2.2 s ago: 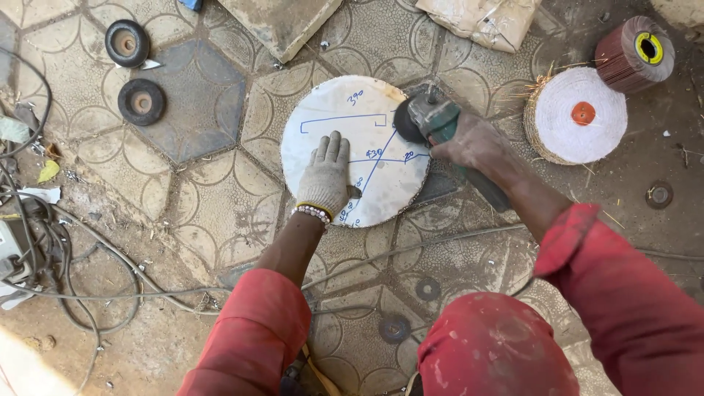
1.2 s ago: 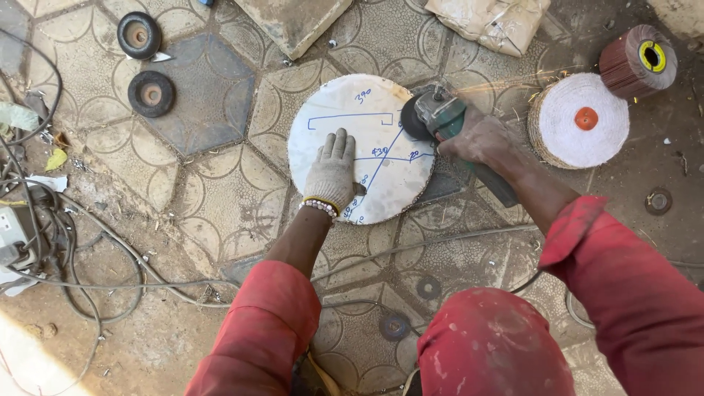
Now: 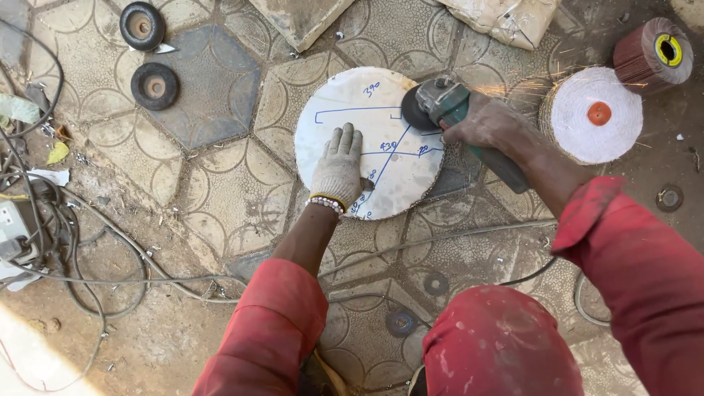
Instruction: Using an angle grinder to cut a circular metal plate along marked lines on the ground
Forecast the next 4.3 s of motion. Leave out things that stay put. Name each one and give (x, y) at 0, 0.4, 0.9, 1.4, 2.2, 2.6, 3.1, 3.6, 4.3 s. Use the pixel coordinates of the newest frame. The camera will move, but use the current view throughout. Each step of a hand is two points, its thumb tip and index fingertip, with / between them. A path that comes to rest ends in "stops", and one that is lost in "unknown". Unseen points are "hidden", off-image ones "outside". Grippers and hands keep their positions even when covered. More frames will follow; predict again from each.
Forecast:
teal angle grinder: (460, 121) (462, 120) (475, 129) (456, 112) (457, 113) (462, 122) (469, 122) (478, 124) (459, 118)
right hand: (439, 145)/(457, 120) (441, 142)/(464, 117) (450, 146)/(472, 117) (435, 130)/(460, 98) (435, 132)/(449, 95) (444, 144)/(463, 120) (444, 142)/(467, 115) (455, 146)/(479, 117) (448, 137)/(465, 111)

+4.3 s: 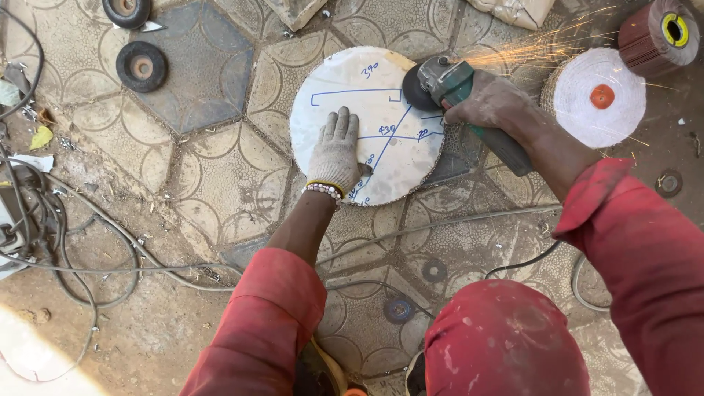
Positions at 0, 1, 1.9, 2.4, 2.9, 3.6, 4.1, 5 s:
teal angle grinder: (462, 101) (474, 130) (484, 155) (483, 149) (480, 156) (484, 153) (479, 146) (479, 188)
right hand: (451, 121)/(468, 94) (447, 144)/(472, 118) (458, 169)/(475, 141) (450, 163)/(470, 137) (454, 188)/(474, 161) (451, 174)/(476, 147) (450, 161)/(471, 135) (444, 204)/(471, 181)

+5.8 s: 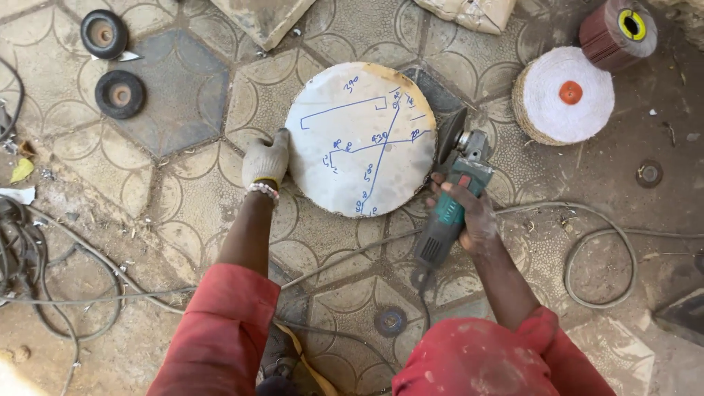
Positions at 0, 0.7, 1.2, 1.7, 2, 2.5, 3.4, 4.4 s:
round white metal plate with blue markings: (361, 140) (348, 121) (341, 125) stops
teal angle grinder: (455, 192) (472, 106) (462, 167) (455, 144) (460, 150) (453, 138) (455, 141) (446, 141)
left hand: (293, 130)/(276, 142) (305, 164)/(278, 162) (359, 171)/(328, 123) (344, 178)/(327, 123) stops
right hand: (442, 182)/(447, 178) (446, 105)/(458, 101) (428, 184)/(458, 164) (424, 160)/(454, 139) (429, 165)/(457, 144) (433, 151)/(458, 129) (429, 162)/(452, 135) (415, 157)/(440, 131)

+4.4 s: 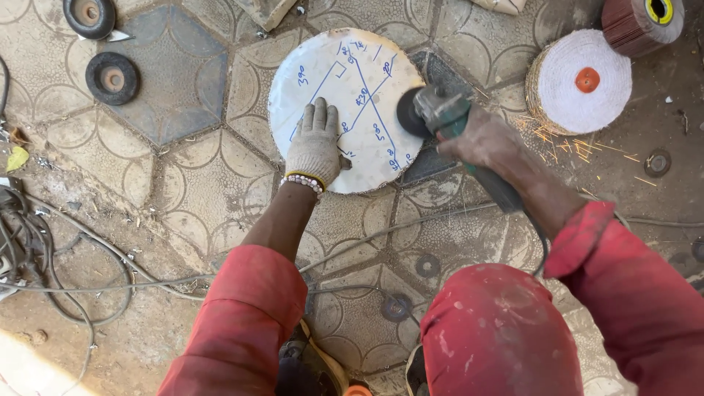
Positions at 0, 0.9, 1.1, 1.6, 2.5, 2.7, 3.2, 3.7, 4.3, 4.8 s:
teal angle grinder: (456, 133) (463, 129) (470, 142) (468, 126) (475, 140) (461, 110) (468, 121) (452, 101) (466, 107) (466, 107)
right hand: (425, 150)/(451, 121) (430, 148)/(456, 122) (444, 158)/(469, 130) (438, 144)/(464, 117) (438, 149)/(467, 121) (432, 130)/(458, 101) (438, 134)/(460, 107) (421, 119)/(449, 93) (436, 123)/(459, 98) (437, 126)/(460, 100)

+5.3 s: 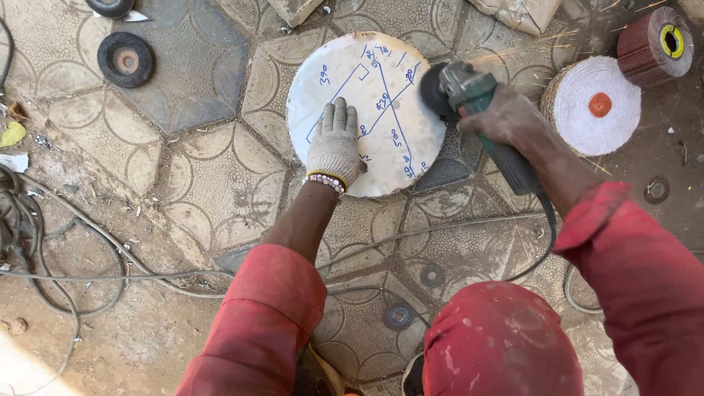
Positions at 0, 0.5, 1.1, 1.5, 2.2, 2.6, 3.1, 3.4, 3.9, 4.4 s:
teal angle grinder: (479, 112) (470, 98) (480, 108) (478, 99) (501, 124) (469, 108) (479, 100) (463, 83) (464, 78) (479, 106)
right hand: (450, 124)/(468, 99) (450, 116)/(460, 86) (457, 121)/(462, 108) (453, 112)/(458, 87) (478, 134)/(477, 100) (447, 124)/(474, 99) (455, 114)/(466, 86) (445, 99)/(456, 81) (447, 96)/(452, 82) (452, 124)/(467, 102)

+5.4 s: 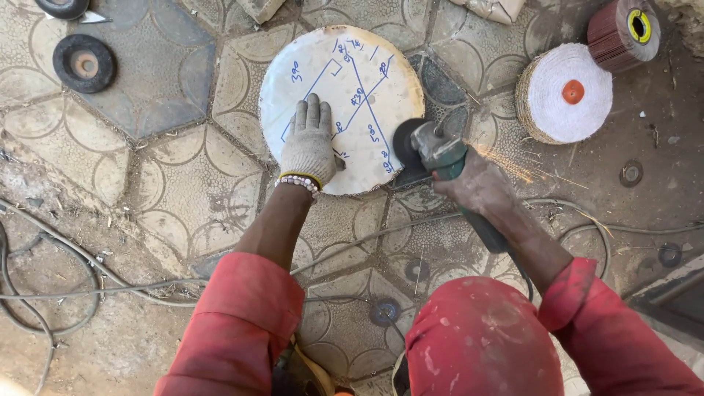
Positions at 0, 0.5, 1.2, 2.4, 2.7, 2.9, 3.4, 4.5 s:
teal angle grinder: (450, 171) (451, 161) (451, 166) (458, 167) (461, 174) (463, 149) (459, 136) (447, 162)
right hand: (418, 187)/(442, 160) (417, 172)/(444, 144) (425, 181)/(446, 149) (432, 178)/(454, 153) (427, 185)/(451, 156) (436, 167)/(450, 125) (429, 149)/(450, 123) (423, 187)/(446, 159)

